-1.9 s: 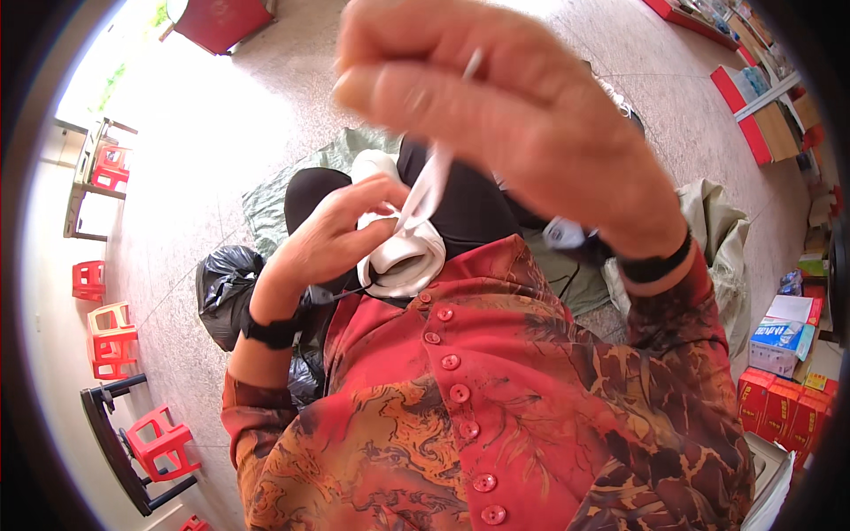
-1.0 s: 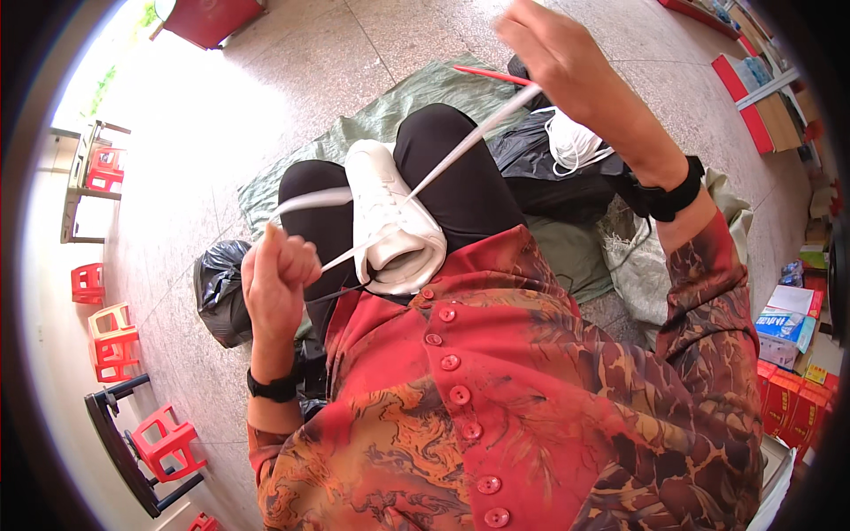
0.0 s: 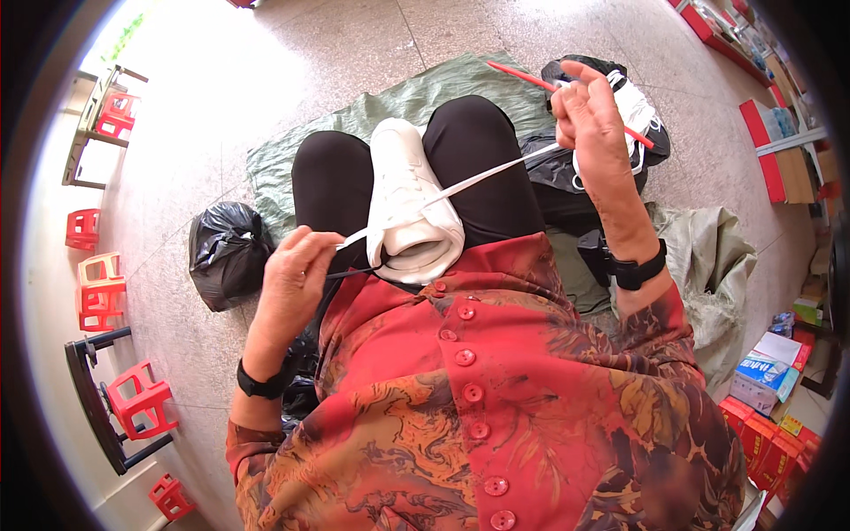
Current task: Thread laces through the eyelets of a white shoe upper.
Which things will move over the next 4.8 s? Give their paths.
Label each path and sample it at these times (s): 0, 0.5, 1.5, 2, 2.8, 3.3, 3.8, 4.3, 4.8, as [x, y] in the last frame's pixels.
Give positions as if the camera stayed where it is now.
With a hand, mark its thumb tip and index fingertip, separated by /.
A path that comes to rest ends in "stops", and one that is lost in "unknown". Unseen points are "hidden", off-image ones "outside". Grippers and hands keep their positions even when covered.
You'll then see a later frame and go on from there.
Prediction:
white shoe upper: [412, 207] [411, 209] [405, 210] [406, 209] [409, 207] [413, 197] [408, 194] [405, 190] [413, 205]
white shoelace: [436, 198] [420, 215] [403, 218] [410, 219] [413, 217] [422, 207] [433, 207] [498, 294] [435, 261]
left hand: [331, 249]/[338, 243] [359, 236]/[362, 231] [353, 246]/[365, 233] [374, 253]/[379, 241] [372, 255]/[384, 248] [450, 247]/[451, 255] [431, 225]/[436, 228] [464, 292]/[466, 278] [396, 226]/[385, 221]
right hand: [565, 89]/[560, 73] [462, 218]/[462, 215] [447, 223]/[451, 219] [449, 219]/[451, 218] [440, 219]/[444, 218] [459, 227]/[452, 208] [463, 258]/[445, 219] [439, 314]/[433, 303] [454, 288]/[452, 294]

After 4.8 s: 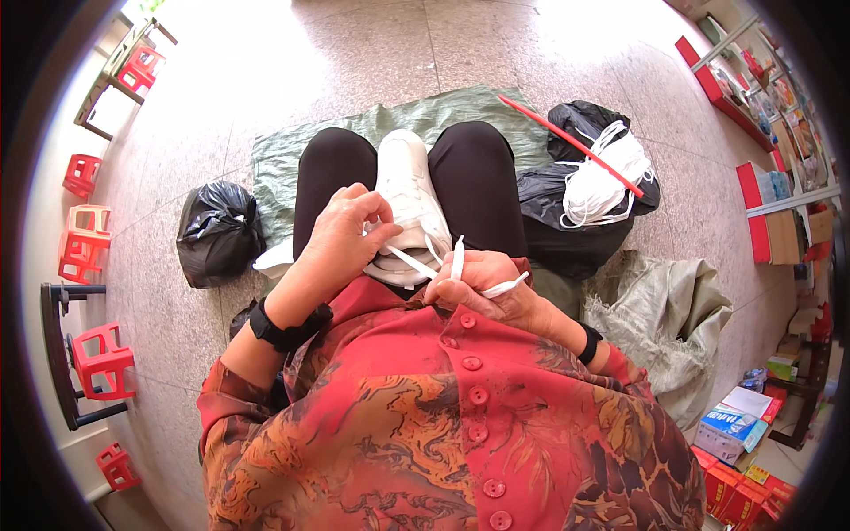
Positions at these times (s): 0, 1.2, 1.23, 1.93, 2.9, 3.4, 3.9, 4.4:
white shoe upper: [410, 210] [402, 227] [402, 226] [404, 212] [383, 177] [411, 184] [388, 177] hidden
white shoelace: [422, 265] [423, 257] [414, 260] [403, 158] [432, 203] [437, 210] hidden hidden
left hand: [391, 228]/[381, 221] [440, 204]/[439, 206] [444, 204]/[443, 206] [400, 202]/[402, 187] [396, 227]/[402, 231] [445, 227]/[445, 222] [327, 171]/[339, 163] [381, 170]/[375, 171]
right hand: [437, 290]/[433, 297] [439, 295]/[473, 305] [421, 304]/[460, 309] [449, 77]/[474, 146] [393, 259]/[412, 273] [468, 150]/[477, 185] [378, 208]/[380, 211] [372, 188]/[366, 184]

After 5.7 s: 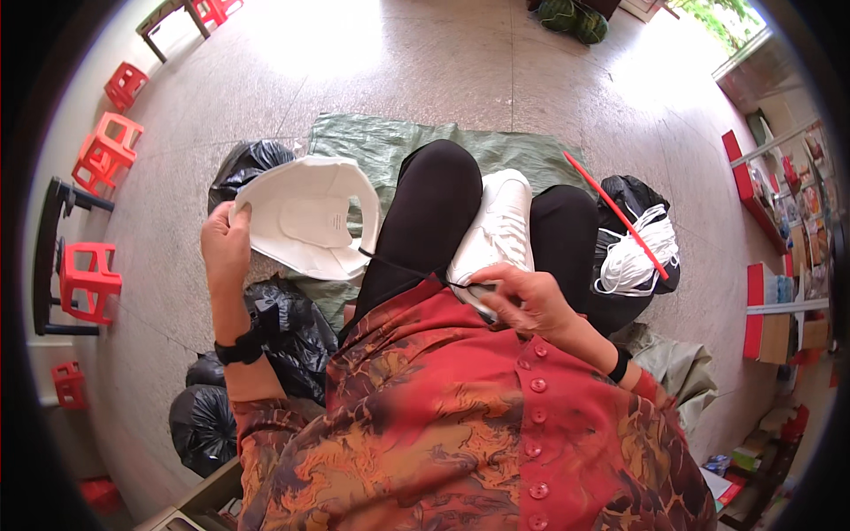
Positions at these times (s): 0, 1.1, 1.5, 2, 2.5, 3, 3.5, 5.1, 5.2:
white shoe upper: [305, 216] [475, 253] [517, 242] [497, 255] [524, 251] [533, 249] stops
white shoelace: hidden hidden hidden hidden hidden [581, 293] [594, 291] [532, 217] [530, 217]
left hand: [246, 207]/[252, 211] [396, 263]/[399, 254] [486, 257]/[463, 247] [478, 282]/[452, 239] [449, 285]/[462, 246] [441, 251]/[443, 248] [540, 283]/[521, 299] [424, 205]/[438, 194] [419, 207]/[434, 195]
right hand: [482, 301]/[475, 279] [495, 305]/[486, 302] [530, 257]/[553, 224] [494, 274]/[516, 238] [580, 267]/[567, 264] [560, 305]/[558, 312] [537, 324]/[519, 331] [652, 255]/[646, 254] [665, 251]/[658, 250]

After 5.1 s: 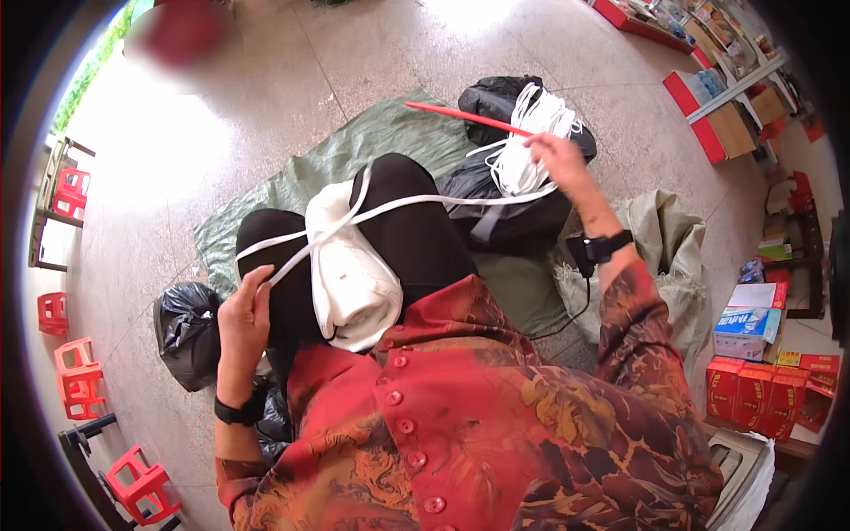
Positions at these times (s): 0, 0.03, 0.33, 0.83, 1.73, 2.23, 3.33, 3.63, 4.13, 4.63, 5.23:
white shoe upper: [351, 275] [351, 275] [351, 275] [351, 275] [351, 273] [338, 278] [327, 283] [328, 282] [332, 275] [345, 273] [342, 289]
white shoelace: [365, 215] [365, 216] [363, 217] [359, 218] [317, 238] [313, 240] [318, 238] [321, 236] [325, 234] [324, 232] [339, 227]
left hand: [265, 285]/[268, 268] [264, 289]/[266, 270] [261, 293]/[260, 267] [255, 295]/[254, 272] [303, 300]/[298, 298] [296, 263]/[296, 265] [311, 257]/[312, 257] [309, 253]/[310, 254] [313, 260]/[314, 257] [321, 268]/[310, 260] [317, 266]/[320, 262]
right hand: [531, 150]/[524, 152] [540, 138]/[533, 141] [558, 140]/[554, 132] [564, 123]/[560, 124] [362, 233]/[367, 231] [359, 233]/[350, 232] [357, 238]/[354, 237] [357, 238]/[351, 238] [352, 237]/[350, 237] [358, 239]/[355, 236] [336, 264]/[333, 250]

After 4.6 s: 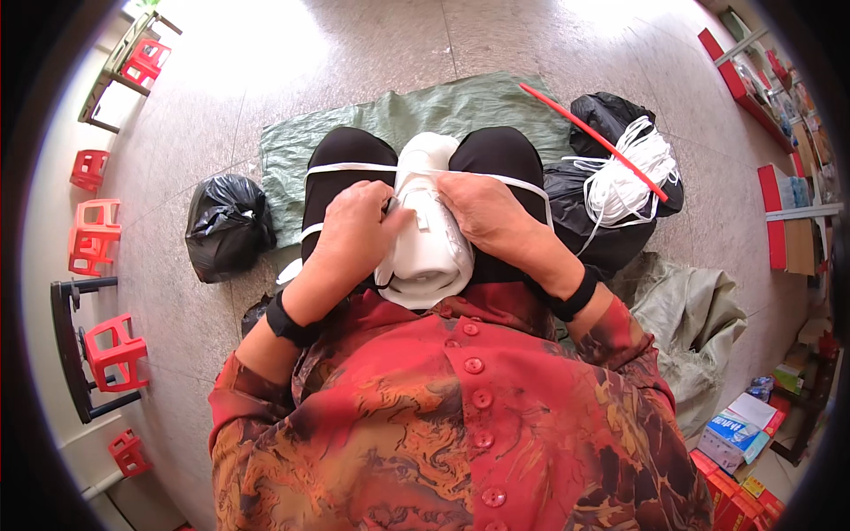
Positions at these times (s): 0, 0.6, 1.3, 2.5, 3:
white shoelace: [414, 175] [430, 176] [431, 189] [435, 176] [410, 185]
left hand: [396, 210]/[388, 198] [391, 206]/[395, 204] [422, 218]/[400, 200] [440, 209]/[439, 198] [395, 175]/[413, 182]
right hand: [448, 196]/[445, 192] [414, 212]/[416, 198] [473, 201]/[483, 192] [458, 212]/[451, 205] [426, 204]/[429, 195]

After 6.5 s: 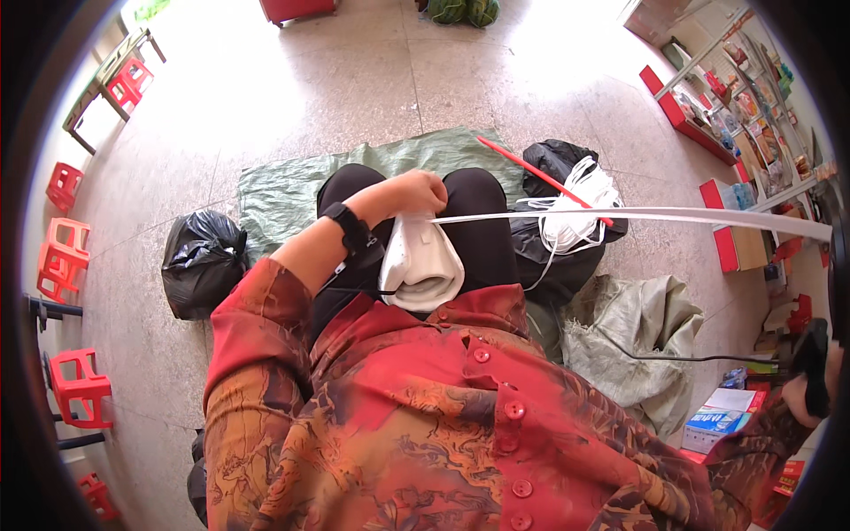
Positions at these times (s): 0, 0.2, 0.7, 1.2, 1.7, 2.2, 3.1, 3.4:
white shoelace: [511, 215] [494, 212] [441, 205] [386, 228] [404, 221] [407, 230] stops
left hand: [436, 209]/[439, 206] [412, 191]/[407, 191] [269, 124]/[275, 144] [245, 185]/[247, 210] [375, 226]/[376, 223] [386, 230]/[385, 230] [388, 239]/[387, 234] [393, 238]/[395, 233]

